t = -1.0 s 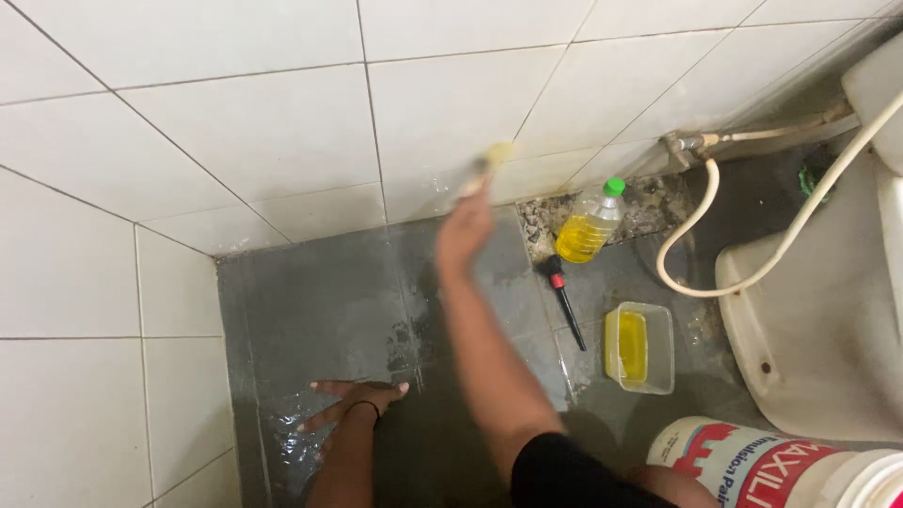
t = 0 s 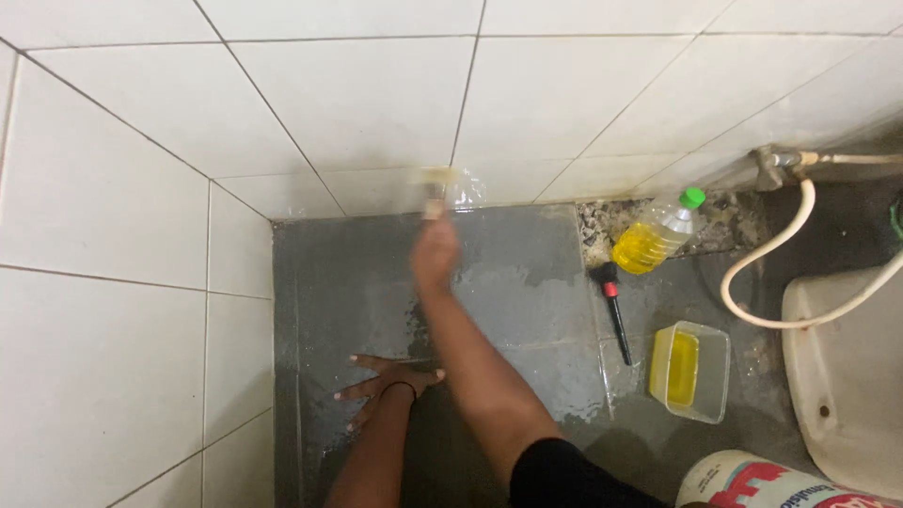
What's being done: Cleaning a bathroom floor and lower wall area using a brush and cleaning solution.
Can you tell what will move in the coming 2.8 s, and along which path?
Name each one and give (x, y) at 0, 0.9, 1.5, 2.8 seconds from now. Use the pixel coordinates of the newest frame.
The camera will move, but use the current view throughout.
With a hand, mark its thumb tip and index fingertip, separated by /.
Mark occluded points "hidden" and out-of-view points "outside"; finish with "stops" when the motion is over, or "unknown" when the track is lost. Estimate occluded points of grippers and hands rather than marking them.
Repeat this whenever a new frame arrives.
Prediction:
small scrub brush with pale yellow bristles: (436, 188) (432, 194) (460, 190) (439, 199)
right hand: (435, 219)/(433, 210) (444, 216)/(442, 197) (476, 208)/(473, 200) (453, 216)/(450, 212)

